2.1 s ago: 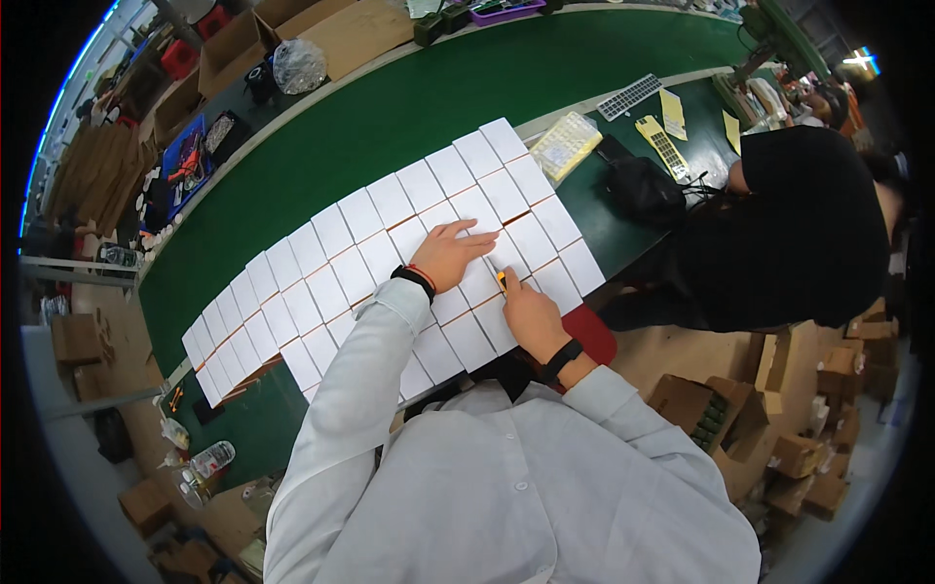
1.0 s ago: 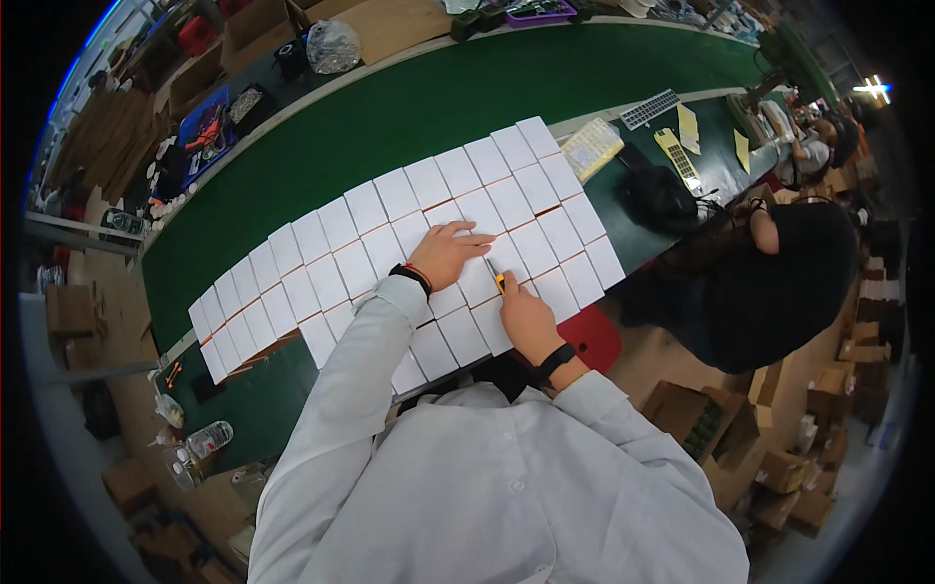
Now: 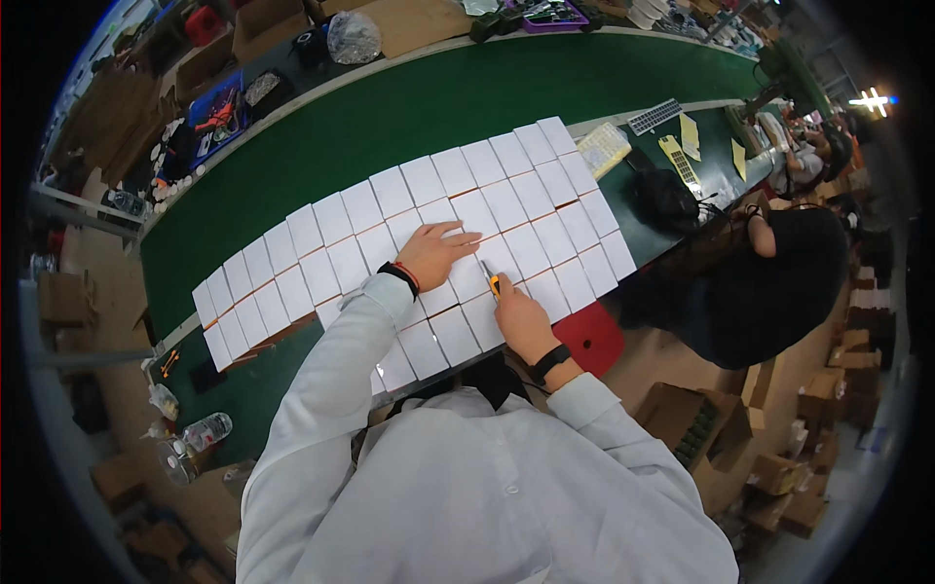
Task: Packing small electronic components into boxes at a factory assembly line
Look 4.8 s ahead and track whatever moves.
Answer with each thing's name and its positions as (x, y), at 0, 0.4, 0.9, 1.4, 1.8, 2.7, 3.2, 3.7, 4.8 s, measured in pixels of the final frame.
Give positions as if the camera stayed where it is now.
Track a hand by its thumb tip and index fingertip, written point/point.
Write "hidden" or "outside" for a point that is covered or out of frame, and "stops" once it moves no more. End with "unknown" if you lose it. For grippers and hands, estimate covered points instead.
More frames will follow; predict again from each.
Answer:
yellow utility knife: (494, 282) (492, 284) (496, 300) (465, 290) (464, 292) (463, 285) (454, 312) (440, 299) (415, 328)
left hand: (443, 258)/(475, 246) (444, 267)/(475, 247) (434, 265)/(466, 248) (419, 277)/(452, 261) (419, 277)/(452, 262) (420, 276)/(453, 260) (398, 281)/(428, 272) (400, 280)/(430, 260) (361, 296)/(386, 290)
right hand: (503, 304)/(505, 278) (500, 306)/(502, 277) (507, 324)/(509, 294) (474, 314)/(477, 286) (471, 313)/(474, 285) (470, 303)/(474, 292) (461, 330)/(466, 303) (444, 316)/(448, 293) (419, 356)/(423, 326)

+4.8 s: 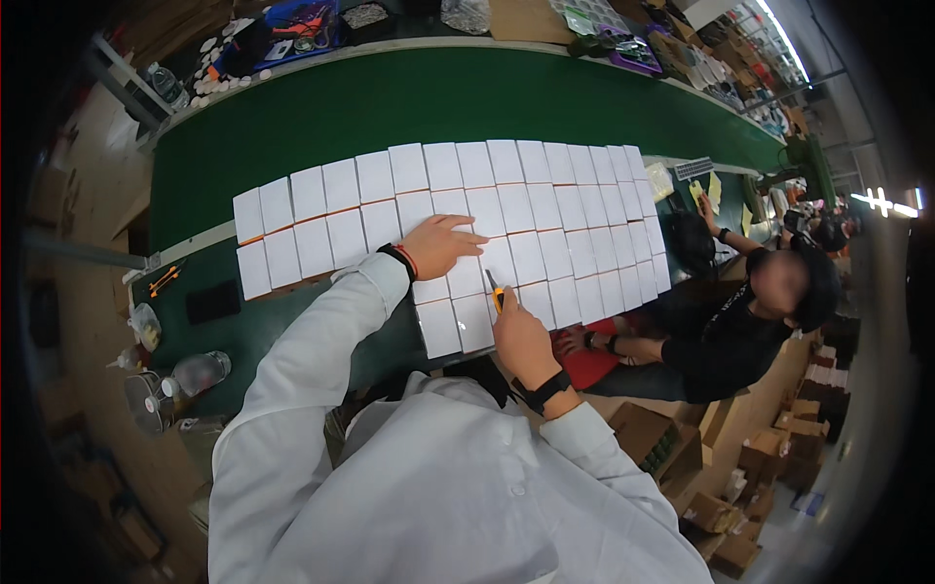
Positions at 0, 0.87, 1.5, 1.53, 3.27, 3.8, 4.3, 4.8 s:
yellow utility knife: (498, 295) (457, 284) (427, 289) (426, 289) (438, 344) (440, 346) (440, 341) (465, 356)
left hand: (448, 252)/(476, 251) (430, 255)/(458, 255) (384, 267)/(416, 261) (384, 266)/(415, 261) unknown
right hand: (498, 323)/(506, 295) (461, 315)/(470, 288) (426, 315)/(440, 284) (426, 315)/(440, 283) (440, 369)/(448, 338) (439, 370)/(450, 338) (440, 366)/(450, 335) (465, 378)/(474, 351)

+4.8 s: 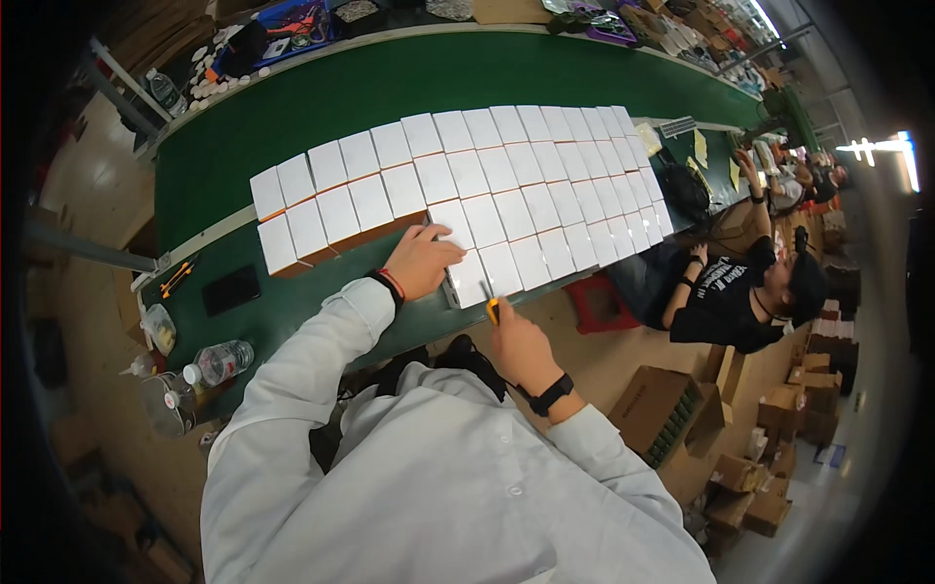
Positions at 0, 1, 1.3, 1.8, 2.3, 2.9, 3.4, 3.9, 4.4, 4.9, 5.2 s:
yellow utility knife: (492, 308) (496, 288) (537, 293) (548, 278) (547, 280) (546, 278) (566, 288) (565, 265) (594, 264) (583, 258) (599, 274)
left hand: (438, 268)/(464, 260) (461, 264)/(487, 258) (484, 258)/(507, 246) (511, 277)/(529, 254) (511, 278)/(529, 257) (513, 278)/(528, 256) (527, 279)/(539, 254) (544, 288)/(557, 255) (569, 289)/(584, 251) stops
right hand: (495, 329)/(501, 302) (504, 312)/(507, 287) (539, 311)/(546, 287) (549, 299)/(556, 275) (547, 299)/(555, 275) (547, 301)/(555, 275) (572, 305)/(576, 285) (566, 288)/(572, 265) (594, 284)/(600, 261) (585, 275)/(591, 260) (607, 288)/(609, 278)

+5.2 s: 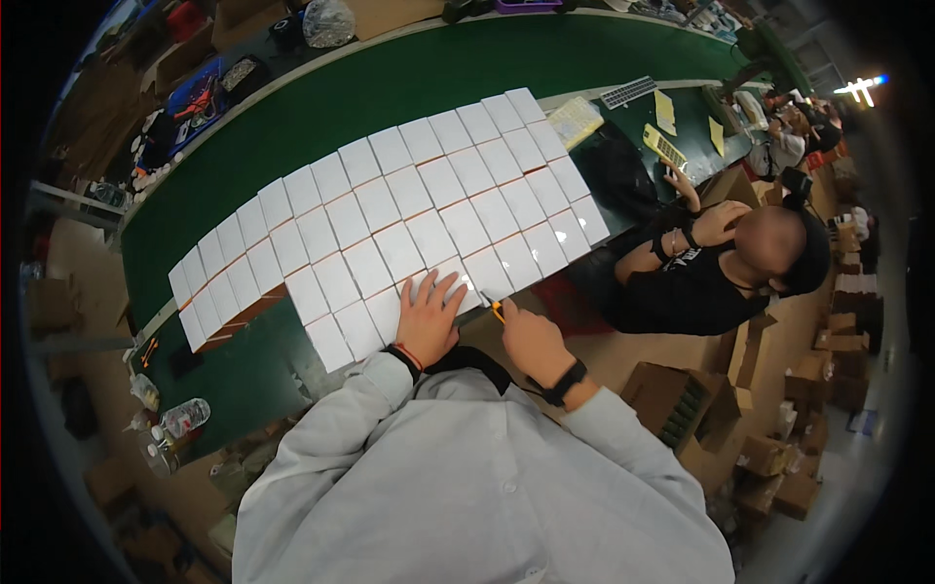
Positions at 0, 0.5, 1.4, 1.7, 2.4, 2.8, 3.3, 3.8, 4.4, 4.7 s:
yellow utility knife: (497, 310) (510, 286) (525, 287) (514, 284) (513, 289) (507, 277) (543, 274) stops
left hand: (457, 331)/(466, 288) (491, 322)/(495, 278) (499, 310)/(503, 258) (492, 307)/(502, 252) (493, 307)/(501, 252) (493, 307)/(501, 252) (517, 294)/(526, 251) (515, 295)/(520, 251) (516, 292)/(527, 241) (515, 294)/(526, 242)
right hand: (508, 326)/(511, 312) (514, 310)/(520, 281) (532, 307)/(537, 279) (518, 308)/(524, 279) (519, 313)/(523, 281) (516, 303)/(522, 275) (549, 296)/(554, 269) stops

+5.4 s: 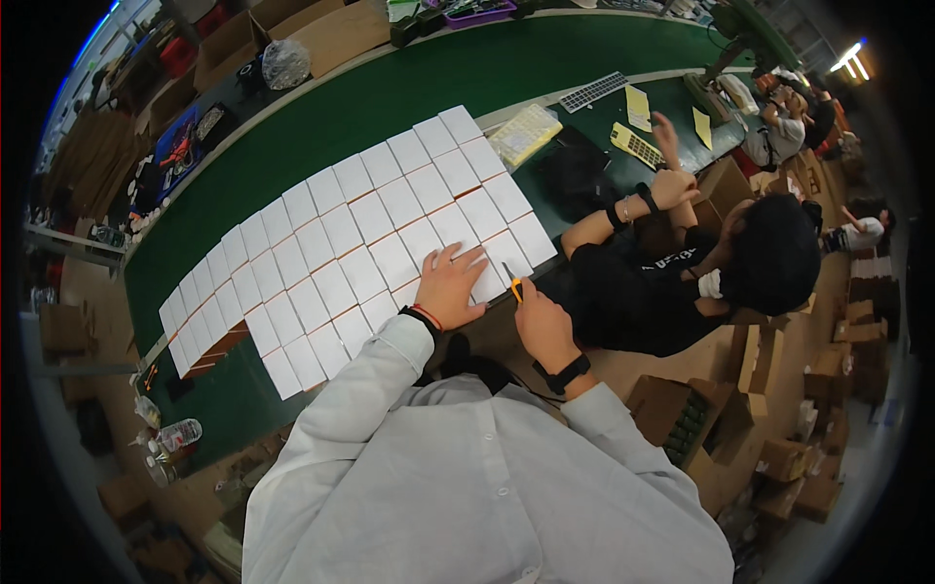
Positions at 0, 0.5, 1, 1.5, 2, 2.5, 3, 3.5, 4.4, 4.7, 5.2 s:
yellow utility knife: (516, 288) (508, 277) (506, 278) (505, 276) (540, 271) (532, 262) (530, 271) (529, 302) (233, 459) (224, 429) (222, 522)
right hand: (519, 311)/(525, 284) (514, 298)/(516, 273) (512, 299)/(516, 272) (512, 296)/(516, 275) (543, 295)/(548, 272) (538, 281)/(541, 258) (530, 285)/(536, 276) (511, 317)/(522, 305) (314, 441)/(312, 428) (298, 437)/(293, 421) (318, 433)/(313, 420)

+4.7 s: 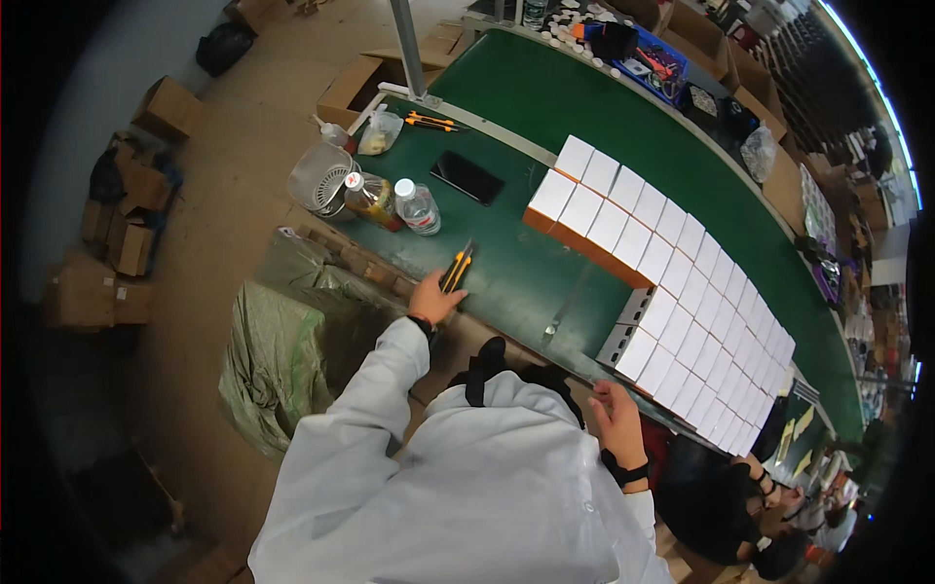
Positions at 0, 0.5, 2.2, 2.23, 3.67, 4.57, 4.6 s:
yellow utility knife: (457, 269) (333, 329) (279, 383) (279, 383) (279, 383) hidden hidden
left hand: (460, 290)/(444, 279) (357, 343)/(334, 332) (453, 455)/(440, 442) (440, 460)/(427, 447) (476, 489)/(474, 479) (682, 252)/(687, 227) (692, 220)/(691, 197)
right hand: (593, 404)/(599, 387) (597, 412)/(600, 398) (613, 382)/(605, 379) (611, 373)/(602, 371) (540, 449)/(540, 446) (792, 415)/(797, 395) (802, 389)/(805, 375)

